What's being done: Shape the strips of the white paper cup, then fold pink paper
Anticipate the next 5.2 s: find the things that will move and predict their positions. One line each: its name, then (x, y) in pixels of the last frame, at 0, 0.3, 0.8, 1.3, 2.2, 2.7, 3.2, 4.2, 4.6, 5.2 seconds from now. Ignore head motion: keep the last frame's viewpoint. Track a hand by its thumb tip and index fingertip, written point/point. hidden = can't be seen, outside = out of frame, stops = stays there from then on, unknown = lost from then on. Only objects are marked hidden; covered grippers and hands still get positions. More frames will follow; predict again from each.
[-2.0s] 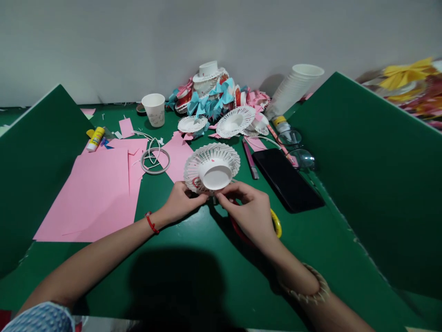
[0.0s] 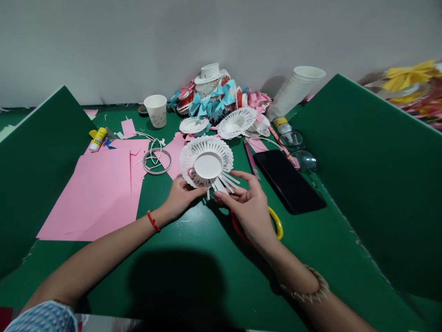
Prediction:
right hand: (216, 192)/(232, 175) (212, 192)/(226, 176) (211, 194)/(225, 178) (216, 194)/(211, 193) (214, 196)/(210, 195) (218, 191)/(216, 194) (217, 193)/(219, 197) (214, 192)/(221, 189) (216, 194)/(217, 194) (211, 198)/(211, 198)

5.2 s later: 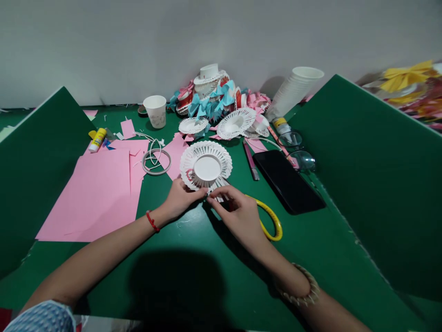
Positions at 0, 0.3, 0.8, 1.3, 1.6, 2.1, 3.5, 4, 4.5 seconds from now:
white paper cup with woven strip brim: (206, 167) (202, 167) (214, 171) (215, 170) (214, 169) (212, 170) (203, 166) (212, 171) (214, 170)
left hand: (212, 190)/(207, 185) (209, 187)/(206, 181) (209, 193)/(210, 193) (212, 197)/(210, 195) (211, 195)/(209, 193) (212, 194)/(210, 190) (209, 188)/(206, 179) (208, 195)/(206, 193) (210, 196)/(206, 195)
right hand: (210, 198)/(210, 198) (213, 198)/(209, 196) (219, 193)/(218, 193) (217, 193)/(222, 195) (214, 196)/(220, 194) (213, 195)/(218, 193) (213, 199)/(207, 197) (219, 194)/(218, 196) (216, 193)/(220, 196)

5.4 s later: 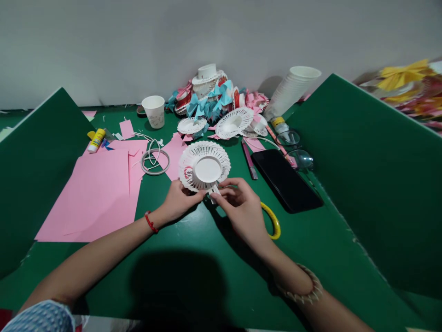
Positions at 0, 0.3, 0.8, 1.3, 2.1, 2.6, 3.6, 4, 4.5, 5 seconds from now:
right hand: (212, 193)/(221, 186) (211, 193)/(219, 191) (214, 192)/(217, 192) (209, 195)/(209, 195) (209, 198)/(207, 196) (214, 192)/(212, 195) (211, 192)/(214, 190) (214, 193)/(212, 193) (208, 196)/(207, 196) (211, 197)/(208, 198)

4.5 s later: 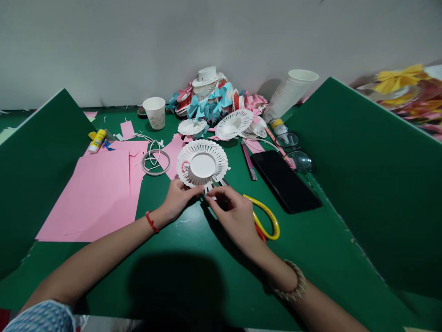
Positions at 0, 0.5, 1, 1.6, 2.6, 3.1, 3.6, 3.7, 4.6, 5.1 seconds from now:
white paper cup with woven strip brim: (202, 164) (203, 166) (215, 176) (210, 170) (205, 166) (202, 167) (201, 166) (202, 166) (208, 171) (208, 172)
right hand: (208, 197)/(207, 197) (211, 197)/(208, 198) (216, 194)/(217, 196) (214, 190)/(223, 188) (209, 193)/(214, 194) (208, 195)/(212, 196) (209, 198)/(208, 199) (210, 197)/(208, 198) (214, 191)/(216, 194) (212, 191)/(224, 188)

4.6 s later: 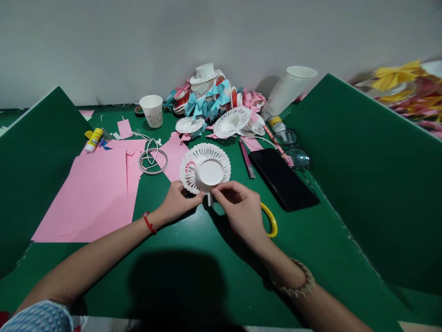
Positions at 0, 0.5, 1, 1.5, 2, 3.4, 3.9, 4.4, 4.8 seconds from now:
white paper cup with woven strip brim: (206, 170) (206, 170) (198, 164) (198, 163) (196, 162) (207, 168) stops
left hand: (206, 194)/(202, 194) (206, 195)/(203, 190) (203, 187)/(199, 178) (203, 187)/(199, 181) (202, 184)/(197, 183) (202, 192)/(203, 185) (208, 194)/(206, 186) (204, 191)/(204, 187) (200, 192)/(196, 197)
right hand: (212, 190)/(214, 193) (210, 190)/(222, 187) (211, 190)/(221, 182) (208, 193)/(206, 193) (205, 196)/(203, 196) (217, 189)/(214, 188) (211, 188)/(215, 189) (211, 190)/(216, 185) (212, 191)/(217, 185)

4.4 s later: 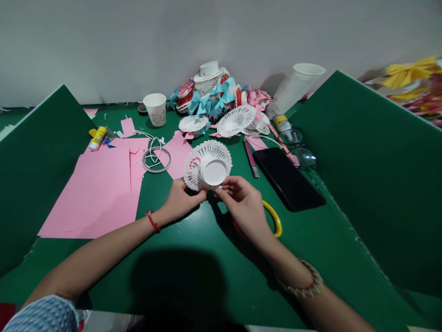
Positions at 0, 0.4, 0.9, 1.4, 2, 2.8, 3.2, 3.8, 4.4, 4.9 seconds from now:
white paper cup with woven strip brim: (209, 167) (209, 169) (208, 164) (201, 161) (202, 161) (205, 164) (208, 166) (203, 169) (201, 169) (197, 192)
left hand: (208, 190)/(208, 186) (204, 191)/(199, 196) (211, 188)/(208, 186) (208, 182)/(203, 184) (207, 182)/(203, 175) (206, 185)/(204, 183) (209, 189)/(208, 182) (213, 193)/(210, 180) (216, 194)/(213, 175) (207, 185)/(219, 168)
right hand: (215, 189)/(220, 183) (216, 190)/(221, 184) (216, 186)/(219, 185) (209, 193)/(209, 193) (208, 197)/(205, 197) (225, 185)/(218, 185) (216, 188)/(215, 189) (214, 187)/(216, 189) (216, 184)/(217, 185) (221, 197)/(216, 200)

